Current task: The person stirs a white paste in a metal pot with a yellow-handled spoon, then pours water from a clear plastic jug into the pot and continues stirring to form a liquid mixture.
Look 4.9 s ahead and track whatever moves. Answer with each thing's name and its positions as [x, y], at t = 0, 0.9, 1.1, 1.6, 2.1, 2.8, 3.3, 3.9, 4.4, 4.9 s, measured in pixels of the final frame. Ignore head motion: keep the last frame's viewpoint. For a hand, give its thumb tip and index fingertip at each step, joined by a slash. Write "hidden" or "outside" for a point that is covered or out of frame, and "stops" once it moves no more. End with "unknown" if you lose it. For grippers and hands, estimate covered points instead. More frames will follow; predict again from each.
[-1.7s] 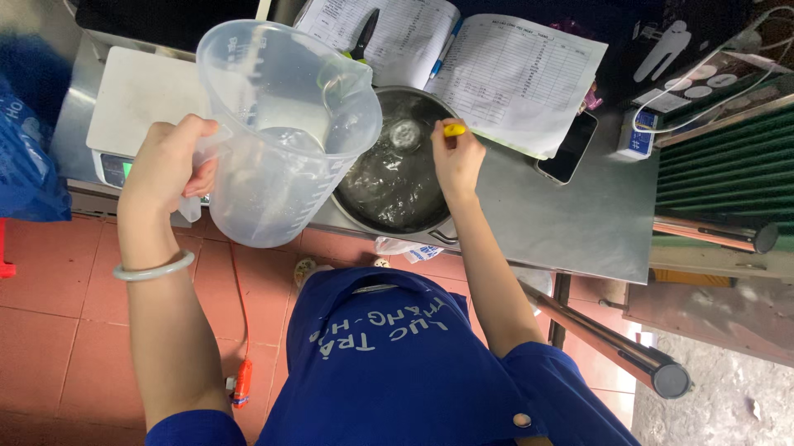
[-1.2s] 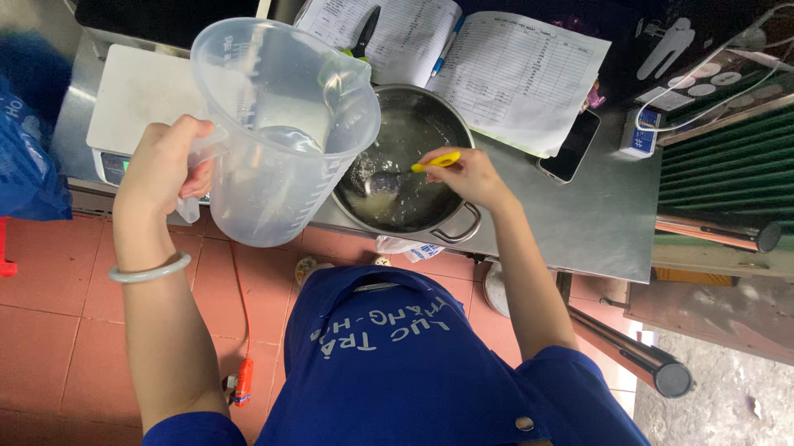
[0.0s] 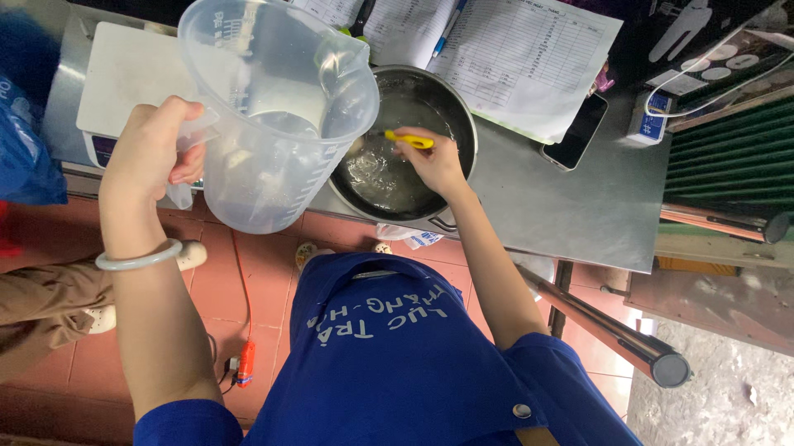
yellow-handled metal spoon: [386, 135] [403, 162] [432, 132] [432, 179] [446, 146] [449, 146] [479, 144] [435, 134] [419, 105] [466, 118]
right hand: [401, 144]/[398, 132] [426, 144]/[424, 142] [447, 129]/[446, 126] [449, 158]/[448, 158] [469, 147]/[467, 143] [479, 141]/[478, 139] [481, 137]/[481, 136] [457, 120]/[456, 119] [426, 114]/[429, 104] [470, 106]/[476, 115]

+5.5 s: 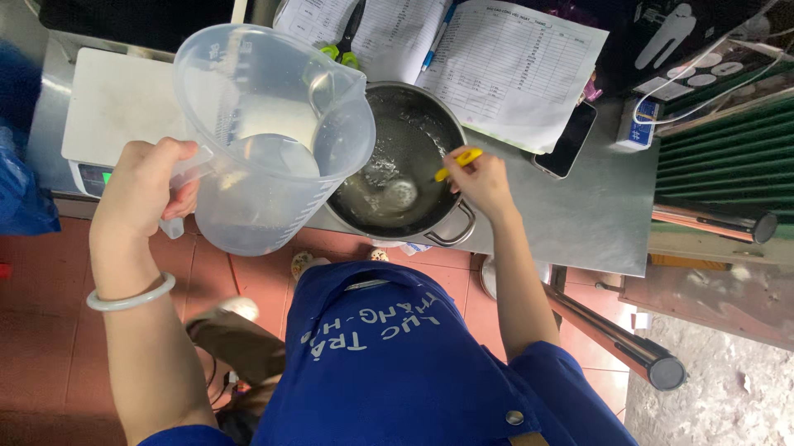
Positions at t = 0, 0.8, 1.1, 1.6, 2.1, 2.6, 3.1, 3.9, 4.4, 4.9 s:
clear plastic measuring jug: [268, 139] [267, 143] [275, 146] [272, 143] [282, 151] [267, 146] [269, 146] [255, 159] [238, 152] [239, 154]
yellow-handled metal spoon: [433, 178] [403, 172] [401, 173] [451, 175] [420, 166] [415, 198] [456, 170] [423, 115] [432, 146] [351, 170]
left hand: [186, 146]/[176, 193] [182, 153]/[170, 200] [193, 154]/[178, 203] [189, 151]/[177, 195] [212, 145]/[189, 189] [190, 137]/[167, 180] [187, 149]/[165, 195] [163, 174]/[144, 215] [146, 169]/[125, 210] [136, 164]/[112, 204]
right hand: [451, 159]/[451, 158] [423, 157]/[420, 155] [427, 162]/[424, 161] [455, 159]/[457, 159] [447, 174]/[445, 167] [436, 181]/[435, 182] [467, 158]/[469, 158] [432, 104]/[434, 105] [433, 152]/[437, 139] [364, 170]/[369, 166]

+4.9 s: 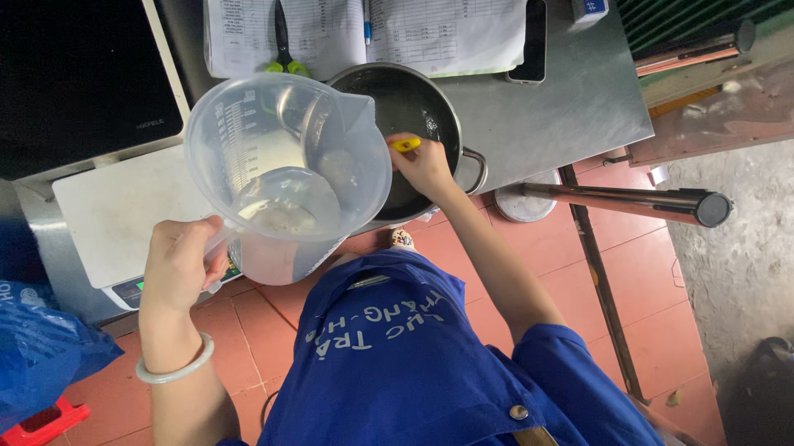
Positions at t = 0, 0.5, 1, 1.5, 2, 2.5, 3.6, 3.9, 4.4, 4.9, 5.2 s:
clear plastic measuring jug: [287, 176] [286, 176] [277, 172] [284, 166] [290, 174] [344, 213] [345, 218] [343, 213] [344, 216] [339, 213] [336, 215]
yellow-handled metal spoon: [376, 154] [369, 137] [424, 105] [415, 95] [401, 140] [439, 127] [417, 128] [420, 132] [428, 120] [416, 133] [421, 128]
left hand: [208, 224]/[206, 269] [213, 231]/[215, 275] [219, 236]/[229, 281] [238, 240]/[256, 281] [242, 238]/[258, 280] [300, 258]/[300, 301] [329, 216]/[321, 262] [330, 210]/[320, 257] [332, 211]/[322, 256] [333, 208]/[319, 252] [333, 206]/[316, 251]
right hand: [388, 147]/[389, 142] [379, 141]/[375, 128] [438, 99]/[435, 94] [428, 90]/[423, 89] [425, 117]/[419, 120] [435, 106]/[432, 108] [434, 110]/[430, 111] stops

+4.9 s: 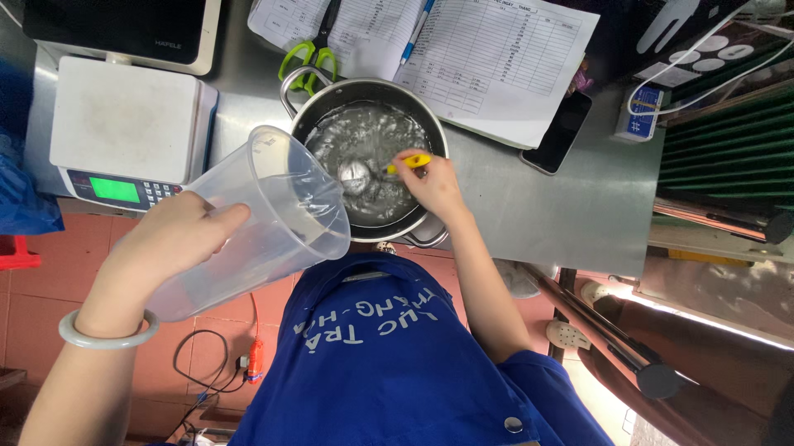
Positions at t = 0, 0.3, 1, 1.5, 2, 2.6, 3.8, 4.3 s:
clear plastic measuring jug: [249, 221] [244, 222] [229, 218] [220, 213] [206, 202] [184, 186] [242, 183] [166, 154]
yellow-handled metal spoon: [383, 170] [389, 167] [390, 167] [389, 168] [389, 169] [389, 169] [422, 149] [393, 168]
left hand: [240, 215]/[213, 248] [240, 214]/[209, 246] [244, 205]/[212, 238] [251, 199]/[210, 223] [265, 186]/[220, 204] [293, 167]/[246, 176] [145, 192]/[127, 231] [71, 230]/[104, 256]
right hand: [403, 160]/[404, 155] [404, 158]/[405, 156] [401, 160]/[403, 157] [401, 160]/[403, 158] [401, 161]/[402, 158] [401, 163]/[404, 159] [447, 146]/[447, 142] [416, 162]/[415, 161]

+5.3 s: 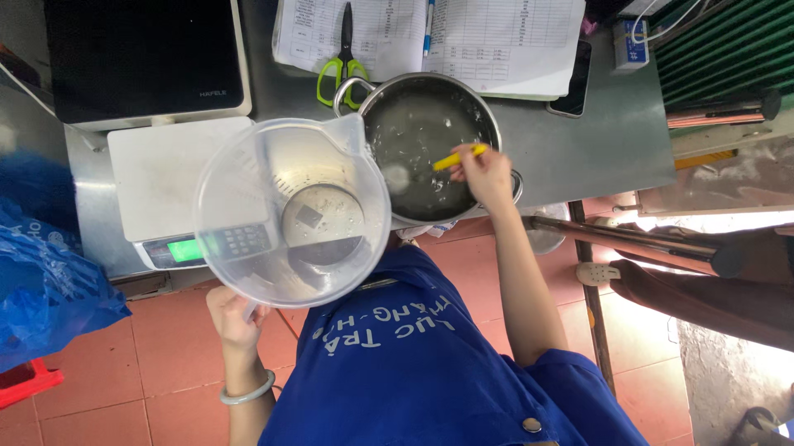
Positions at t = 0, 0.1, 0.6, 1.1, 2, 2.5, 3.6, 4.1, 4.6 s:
yellow-handled metal spoon: [429, 167] [436, 150] [478, 184] [470, 113] [486, 167] [460, 145] [445, 156] stops
right hand: [464, 145]/[456, 148] [464, 140]/[456, 140] [513, 161]/[505, 165] [499, 111]/[495, 106] [517, 150]/[511, 149] [499, 139]/[490, 139] [493, 142]/[483, 142] [485, 137]/[476, 141] [482, 135]/[475, 138]

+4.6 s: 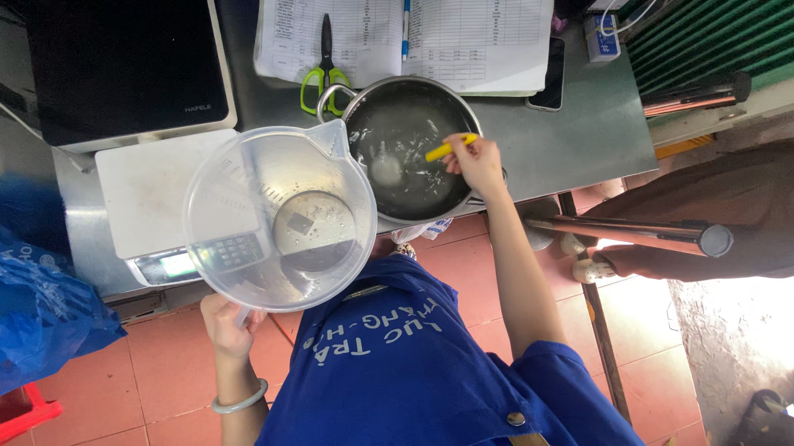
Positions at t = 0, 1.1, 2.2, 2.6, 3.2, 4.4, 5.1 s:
clear plastic measuring jug: [282, 218] [282, 219] [277, 220] [275, 220] [275, 220] [286, 270] [281, 261]
yellow-handled metal spoon: [421, 159] [424, 146] [396, 143] [410, 136] [404, 124] [411, 132] [407, 119]
left hand: [235, 296]/[254, 312] [234, 298]/[253, 316] [233, 301]/[251, 318] [231, 301]/[250, 319] [232, 298]/[252, 316] [244, 346]/[255, 346] [239, 338]/[255, 339]
right hand: [459, 135]/[452, 139] [446, 125]/[440, 132] [426, 123]/[423, 127] [429, 113]/[426, 119] [432, 110]/[428, 115] [434, 101]/[431, 109] [438, 98]/[437, 106]

